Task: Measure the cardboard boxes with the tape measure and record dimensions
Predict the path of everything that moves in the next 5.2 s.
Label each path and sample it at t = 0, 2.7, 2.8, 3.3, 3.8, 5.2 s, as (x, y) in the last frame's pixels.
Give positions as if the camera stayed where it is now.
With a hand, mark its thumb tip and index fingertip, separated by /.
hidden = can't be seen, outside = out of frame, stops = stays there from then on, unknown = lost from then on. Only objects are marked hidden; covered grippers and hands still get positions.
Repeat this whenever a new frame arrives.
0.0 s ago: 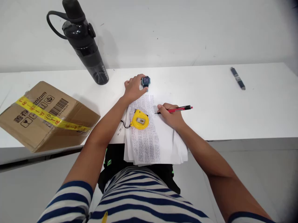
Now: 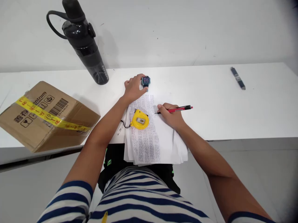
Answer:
yellow tape measure: (140, 120) (140, 120) (139, 117) (135, 103) stops
red and black pen: (175, 110) (178, 110) (179, 109) (177, 109) (174, 111) (166, 89)
right hand: (157, 105)/(163, 115) (163, 101)/(158, 108) (167, 100)/(156, 105) (158, 101)/(154, 106) (157, 102)/(153, 106) (162, 95)/(160, 95)

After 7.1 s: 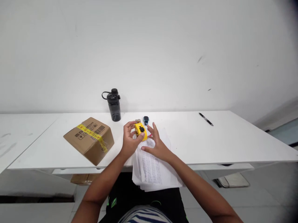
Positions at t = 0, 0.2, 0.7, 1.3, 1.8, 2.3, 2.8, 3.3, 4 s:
yellow tape measure: (141, 131) (130, 146) (113, 150) (105, 142) (100, 140) (96, 136) (109, 115) (97, 117) (101, 117)
red and black pen: (153, 151) (141, 159) stops
left hand: (142, 133)/(134, 122) (126, 146)/(115, 132) (71, 123)/(72, 125) (82, 131)/(77, 135) (76, 122)/(80, 127) (80, 138)/(87, 143) (51, 162)/(47, 178) (76, 146)/(76, 156) (80, 139)/(70, 155)
right hand: (142, 143)/(153, 122) (131, 152)/(126, 141) (104, 161)/(101, 143) (95, 154)/(98, 137) (95, 149)/(99, 135) (91, 150)/(93, 131) (111, 116)/(107, 111) (97, 114)/(97, 113) (100, 116)/(100, 113)

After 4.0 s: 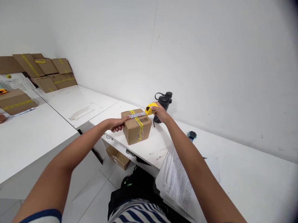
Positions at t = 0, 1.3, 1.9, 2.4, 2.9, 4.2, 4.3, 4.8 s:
yellow tape measure: (151, 109) (163, 120) (142, 119) (166, 130) (169, 146) (187, 138) (189, 137) (191, 142)
red and black pen: (191, 157) (191, 157) (191, 157) (191, 157) (191, 157) (229, 166) (229, 165) (222, 162)
cardboard box with yellow tape: (137, 126) (125, 128) (139, 127) stops
left hand: (132, 119)/(122, 127) (117, 133)/(112, 126) (132, 116)/(130, 128) (128, 122)/(125, 126) unknown
right hand: (151, 108)/(151, 106) (163, 114)/(161, 116) (137, 125)/(137, 114) (164, 132)/(163, 122) (172, 156)/(171, 137) (213, 153)/(200, 156) (208, 151)/(201, 160) (200, 155)/(206, 167)

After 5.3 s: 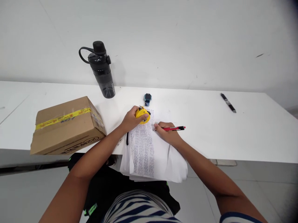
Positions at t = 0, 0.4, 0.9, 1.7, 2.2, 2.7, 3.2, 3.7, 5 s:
yellow tape measure: (143, 115) (143, 116) (143, 115) (141, 122) (132, 165) (8, 163) (98, 110) (92, 109) (65, 149)
red and black pen: (170, 129) (171, 129) (171, 129) (170, 133) hidden hidden hidden (158, 145) (158, 145)
left hand: (148, 115)/(140, 114) (148, 115)/(140, 114) (148, 115)/(140, 114) (149, 128)/(141, 118) (136, 216)/(117, 156) unknown
right hand: (154, 125)/(161, 134) (154, 126)/(161, 134) (155, 125)/(162, 134) (159, 123)/(159, 122) (131, 173)/(124, 127) (31, 172)/(9, 150) (97, 118)/(95, 108) (92, 119)/(93, 107) (32, 186)/(48, 141)

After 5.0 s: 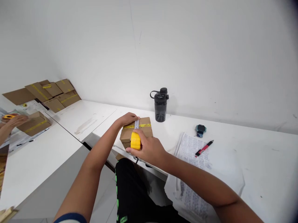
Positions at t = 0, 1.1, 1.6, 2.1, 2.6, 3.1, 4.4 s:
yellow tape measure: (136, 141) (179, 103) (165, 119) (171, 130) (185, 127) (177, 127) (195, 141)
red and black pen: (204, 148) (204, 148) (204, 148) (204, 148) (204, 148) (204, 148) (210, 142)
cardboard box with yellow tape: (136, 131) (143, 139) (154, 140) stops
left hand: (141, 118)/(138, 122) (134, 146)/(133, 138) (135, 129)/(132, 116) (155, 119)/(147, 130) (140, 116)/(135, 123) (146, 122)/(143, 127) (196, 127)/(193, 133)
right hand: (127, 149)/(134, 132) (175, 102)/(175, 91) (157, 126)/(161, 108) (168, 139)/(162, 121) (186, 132)/(175, 121) (179, 131)/(168, 117) (220, 147)/(211, 136)

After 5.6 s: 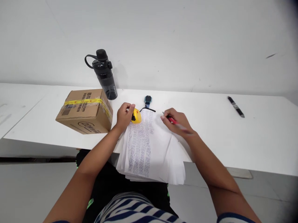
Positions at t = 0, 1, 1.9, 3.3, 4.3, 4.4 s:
yellow tape measure: (136, 116) (140, 119) (139, 118) (138, 119) (110, 101) (110, 101)
red and black pen: (176, 123) (168, 133) (170, 134) (171, 131) (137, 139) (137, 139)
left hand: (134, 105)/(132, 109) (140, 111)/(131, 114) (138, 107)/(131, 112) (139, 109)/(131, 113) (35, 98)/(44, 109) (42, 101)/(47, 112)
right hand: (161, 118)/(161, 120) (152, 130)/(156, 137) (154, 130)/(161, 137) (161, 122)/(161, 123) (99, 103)/(103, 99) (101, 105)/(103, 101)

